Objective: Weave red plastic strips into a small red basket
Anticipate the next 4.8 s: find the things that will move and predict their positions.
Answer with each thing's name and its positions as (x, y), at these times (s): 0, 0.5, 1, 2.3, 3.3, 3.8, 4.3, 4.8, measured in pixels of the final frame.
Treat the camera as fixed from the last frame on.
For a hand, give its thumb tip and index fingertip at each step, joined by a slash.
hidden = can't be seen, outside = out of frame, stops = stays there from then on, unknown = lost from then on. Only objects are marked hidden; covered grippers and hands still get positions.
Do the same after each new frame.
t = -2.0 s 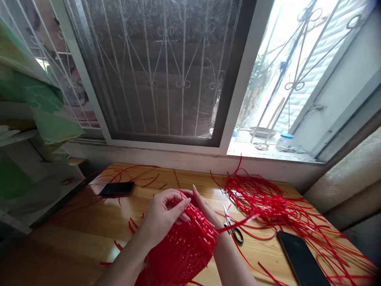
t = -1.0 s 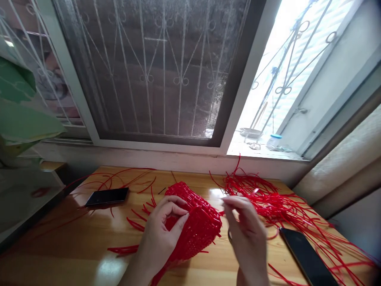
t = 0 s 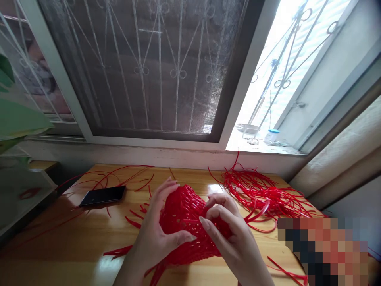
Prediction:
red woven plastic basket: (186, 225) (193, 224) (194, 222) (190, 215) (190, 215) (184, 211) (179, 210) (181, 219)
left hand: (195, 235)/(180, 190) (204, 235)/(189, 192) (205, 228)/(189, 193) (198, 217)/(182, 188) (195, 217)/(182, 188) (187, 207)/(171, 182) (178, 196)/(165, 180) (171, 196)/(164, 176)
right hand: (203, 217)/(207, 226) (215, 213)/(223, 225) (218, 221)/(225, 229) (204, 203)/(206, 209) (205, 202)/(205, 199) (232, 197)/(234, 195) (218, 184)/(217, 179) (210, 203)/(202, 196)

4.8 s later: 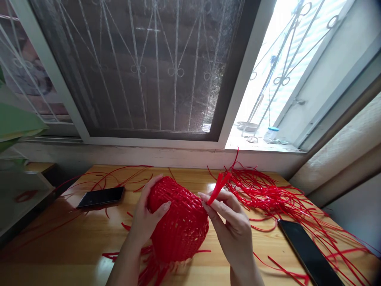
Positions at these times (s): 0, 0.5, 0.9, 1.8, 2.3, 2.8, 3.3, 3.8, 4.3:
red woven plastic basket: (179, 221) (180, 231) (176, 225) (186, 209) (187, 210) (187, 208) (188, 208) (188, 211) (188, 215)
left hand: (169, 197)/(161, 177) (196, 283)/(178, 193) (168, 222)/(180, 217) (174, 199)/(178, 185) (176, 196)/(178, 186) (170, 206)/(173, 178) (181, 206)/(175, 187) (179, 222)/(183, 186) (176, 210)/(184, 185)
right hand: (208, 204)/(199, 197) (203, 242)/(195, 235) (213, 195)/(205, 184) (200, 186)/(208, 179) (200, 187)/(203, 180) (203, 185)/(205, 179) (201, 186)/(203, 179) (193, 200)/(203, 181) (186, 206)/(191, 191)

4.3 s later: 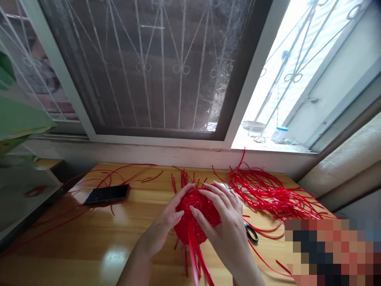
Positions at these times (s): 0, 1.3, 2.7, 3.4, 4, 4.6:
left hand: (183, 210)/(191, 185) (188, 211)/(194, 190) (188, 210)/(193, 194) (185, 207)/(189, 192) (186, 209)/(192, 192) (190, 215)/(193, 189)
right hand: (193, 207)/(198, 192) (205, 206)/(201, 207) (202, 210)/(201, 209) (207, 210)/(199, 214) (202, 208)/(196, 202) (197, 215)/(188, 214)

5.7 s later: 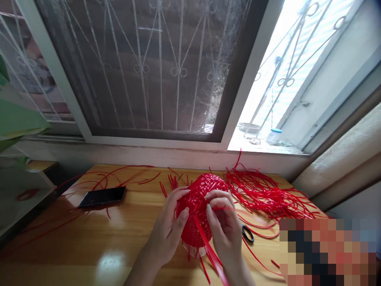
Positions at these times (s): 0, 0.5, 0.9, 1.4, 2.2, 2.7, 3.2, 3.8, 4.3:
red woven plastic basket: (201, 211) (202, 212) (203, 213) (198, 221) (206, 224) (217, 251) (213, 255) (210, 255) (208, 252)
left hand: (184, 208)/(191, 193) (189, 214)/(197, 194) (189, 215)/(196, 193) (193, 218)/(185, 188) (214, 242)/(201, 201) (209, 284)/(201, 209) (207, 253)/(198, 224) (215, 265)/(201, 227) (214, 274)/(205, 232)
right hand: (210, 207)/(209, 212) (210, 237)/(207, 246) (196, 222)/(194, 228) (197, 193)/(201, 199) (197, 188)/(204, 195) (197, 206)/(210, 213) (213, 208)/(210, 187) (234, 231)/(217, 228) (222, 237)/(214, 245)

